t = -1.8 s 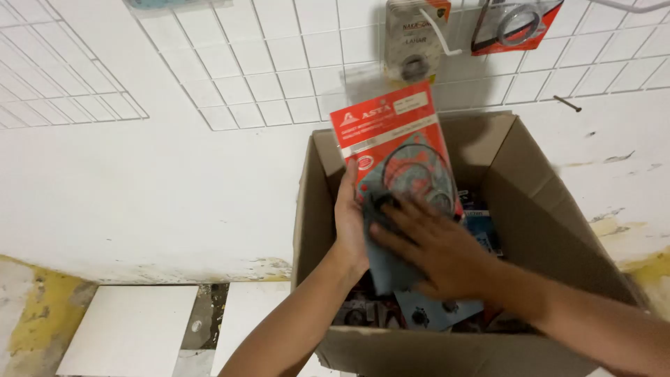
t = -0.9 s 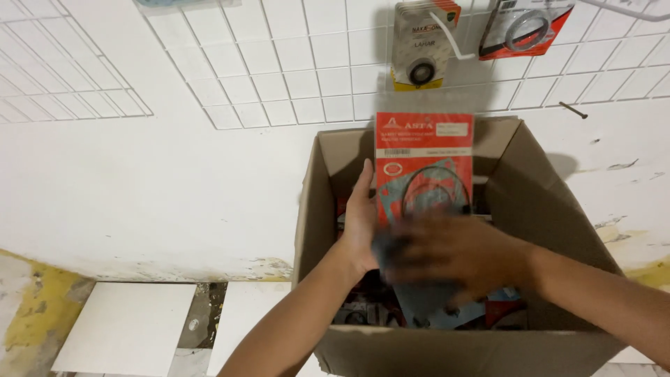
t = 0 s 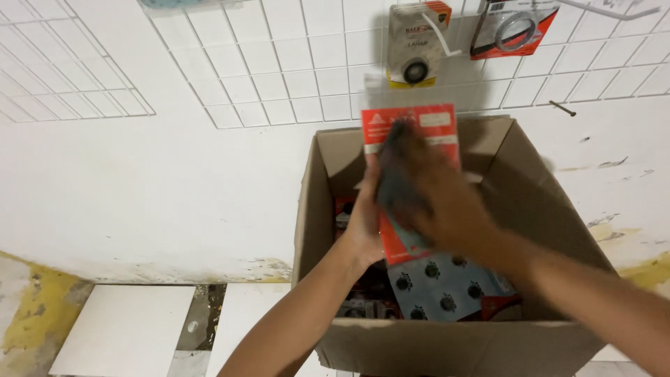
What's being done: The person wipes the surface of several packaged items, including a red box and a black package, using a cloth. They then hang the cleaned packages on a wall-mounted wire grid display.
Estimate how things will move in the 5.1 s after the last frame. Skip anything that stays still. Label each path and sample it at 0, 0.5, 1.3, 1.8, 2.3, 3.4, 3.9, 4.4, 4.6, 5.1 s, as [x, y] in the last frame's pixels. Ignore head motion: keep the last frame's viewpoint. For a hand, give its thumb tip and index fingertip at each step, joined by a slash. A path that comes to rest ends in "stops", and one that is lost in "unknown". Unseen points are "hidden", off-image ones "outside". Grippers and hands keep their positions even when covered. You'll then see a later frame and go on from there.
red ASTA gasket package: [417, 180] [393, 157] [427, 181] [440, 202] [445, 197] [418, 207] [424, 208] [424, 204] [408, 184] [406, 189]
dark grey cloth: [401, 178] [397, 222] [407, 198] [457, 147] [474, 147] [423, 155] [410, 191] [408, 186] [391, 240] [405, 183]
left hand: [366, 157]/[419, 165] [354, 156]/[384, 156] [369, 160]/[422, 170] [384, 167]/[438, 192] [389, 164]/[438, 185] [364, 165]/[413, 169] [379, 162]/[423, 184] [371, 155]/[420, 169] [354, 144]/[396, 152] [344, 148]/[400, 156]
right hand: [396, 204]/[393, 153] [398, 262]/[383, 210] [412, 236]/[392, 183] [444, 167]/[457, 121] [464, 141]/[462, 137] [423, 200]/[417, 138] [429, 223]/[402, 184] [421, 223]/[392, 181] [413, 270]/[373, 248] [416, 220]/[405, 180]

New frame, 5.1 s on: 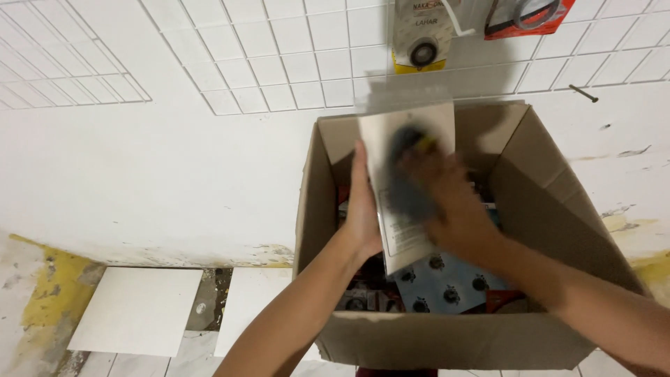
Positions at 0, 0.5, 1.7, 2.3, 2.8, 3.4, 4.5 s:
red ASTA gasket package: [410, 183] [425, 197] [372, 167] [381, 160] [383, 166] [373, 163] [410, 163]
dark grey cloth: [409, 176] [459, 128] [405, 189] [384, 226] [397, 200] [426, 164] [396, 202]
left hand: [345, 142]/[404, 148] [370, 160]/[416, 167] [298, 157]/[363, 139] [304, 175]/[354, 154] [318, 156]/[381, 153] [332, 157]/[381, 154] [373, 158]/[395, 151]
right hand: [420, 215]/[409, 174] [447, 160]/[453, 112] [403, 227]/[395, 174] [410, 249]/[367, 223] [400, 242]/[388, 187] [422, 199]/[417, 148] [409, 264]/[378, 196]

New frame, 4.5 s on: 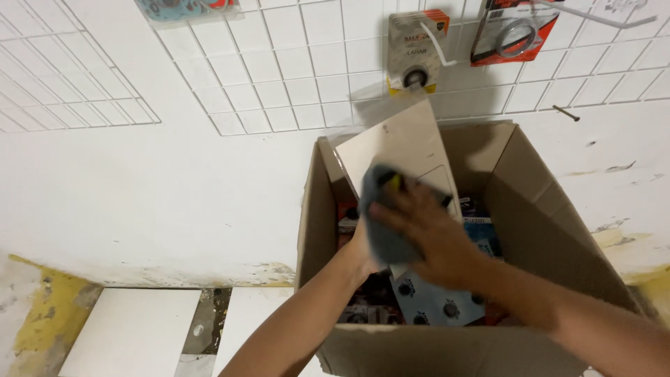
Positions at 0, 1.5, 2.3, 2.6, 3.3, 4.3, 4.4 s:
red ASTA gasket package: [403, 178] [421, 196] [430, 215] [415, 191] [403, 182] [390, 181] [392, 188]
dark grey cloth: [389, 215] [486, 129] [461, 141] [403, 190] [389, 212] [395, 188] [411, 183]
left hand: [367, 173]/[389, 167] [384, 156]/[380, 150] [401, 168]/[431, 157] [377, 161]/[407, 166] [372, 169]/[395, 174] [372, 173]/[386, 169] [377, 178]/[392, 175]
right hand: [402, 273]/[372, 209] [463, 133]/[491, 125] [445, 160]/[477, 126] [392, 220]/[401, 175] [374, 253]/[375, 196] [393, 209]/[394, 158] [406, 188]/[406, 146]

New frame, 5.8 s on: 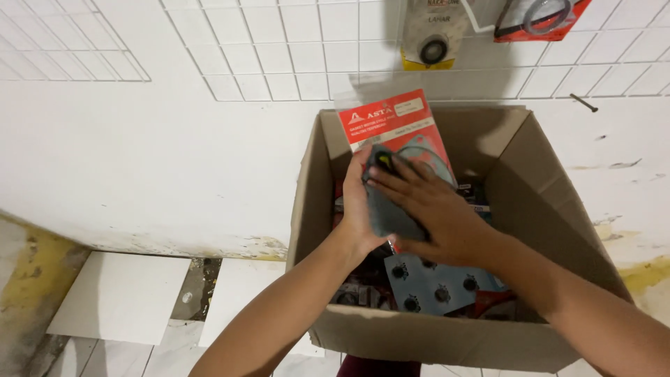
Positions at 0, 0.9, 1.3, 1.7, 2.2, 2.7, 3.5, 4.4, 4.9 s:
red ASTA gasket package: [402, 162] [406, 166] [412, 158] [410, 158] [390, 156] [417, 184] [391, 153] [421, 181] [397, 156]
dark grey cloth: [388, 197] [391, 187] [388, 193] [392, 203] [407, 180] [442, 142] [451, 144] [406, 167] [383, 204]
left hand: [368, 141]/[403, 149] [347, 142]/[404, 151] [354, 137]/[416, 148] [346, 141]/[408, 148] [322, 134]/[388, 132] [367, 152]/[415, 159] [336, 139]/[348, 142] [378, 151]/[400, 154] [338, 138]/[386, 131]
right hand: [381, 243]/[369, 185] [383, 227]/[376, 168] [381, 236]/[374, 177] [378, 246]/[374, 186] [402, 204]/[408, 151] [427, 161]/[445, 105] [424, 156]/[429, 148] [400, 201]/[408, 150] [391, 244]/[369, 193]

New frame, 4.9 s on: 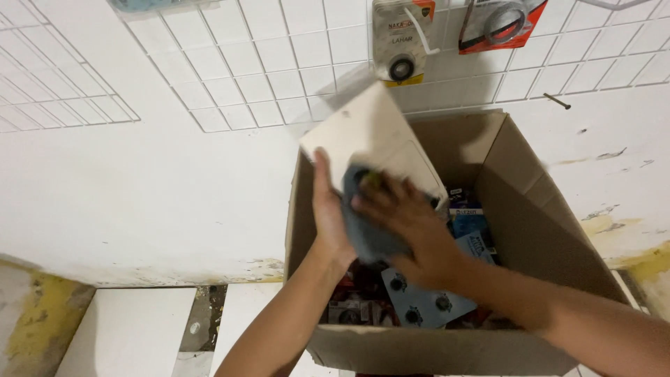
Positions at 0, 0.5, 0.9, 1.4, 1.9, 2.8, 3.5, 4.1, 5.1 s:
red ASTA gasket package: [377, 168] [413, 206] [364, 164] [382, 185] [422, 216] [395, 184] [414, 177] [385, 171] [347, 154]
dark grey cloth: [368, 215] [419, 142] [379, 196] [408, 159] [438, 141] [448, 157] [412, 151] [475, 234] hidden
left hand: [317, 155]/[367, 144] [357, 160]/[403, 179] [284, 170]/[348, 149] [315, 161]/[380, 156] [368, 172]/[411, 179] [373, 168]/[344, 155] [376, 155]/[372, 139] [356, 152]/[362, 137] [285, 131]/[284, 116]
right hand: [379, 252]/[354, 205] [412, 169]/[414, 120] [376, 234]/[369, 188] [403, 185]/[406, 138] [428, 145]/[449, 105] [404, 180]/[419, 164] [393, 170]/[399, 119] [432, 227]/[448, 218] [389, 139]/[399, 71]

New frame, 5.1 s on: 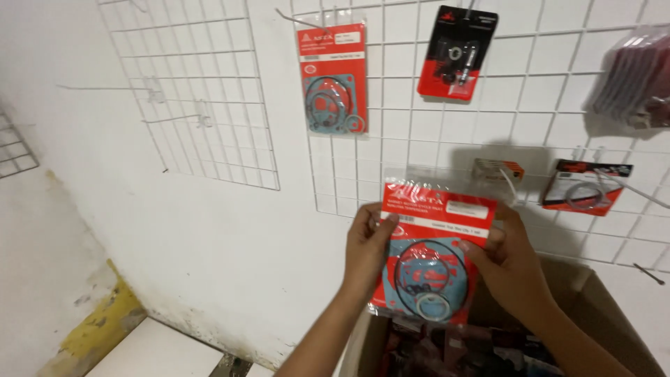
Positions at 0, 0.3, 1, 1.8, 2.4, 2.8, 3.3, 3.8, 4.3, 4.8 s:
red ASTA gasket package: [430, 251] [374, 202] [254, 72] [225, 70] [244, 75] [247, 78] [260, 76] [302, 78] [301, 95] [301, 95]
left hand: [392, 218]/[393, 209] [349, 160]/[345, 157] [259, 44]/[256, 49] [245, 29]/[247, 34] [257, 29]/[265, 34] [258, 26]/[261, 29] [269, 29]/[272, 21] [301, 39]/[295, 51] [299, 101]/[282, 102] [403, 254]/[376, 222]
right hand: [467, 253]/[485, 205] [406, 190]/[430, 144] [316, 37]/[324, 35] [287, 20]/[298, 31] [299, 18]/[307, 30] [309, 19]/[313, 31] [322, 24]/[327, 30] [361, 47]/[367, 38] [354, 108]/[364, 94] [422, 317]/[414, 292]

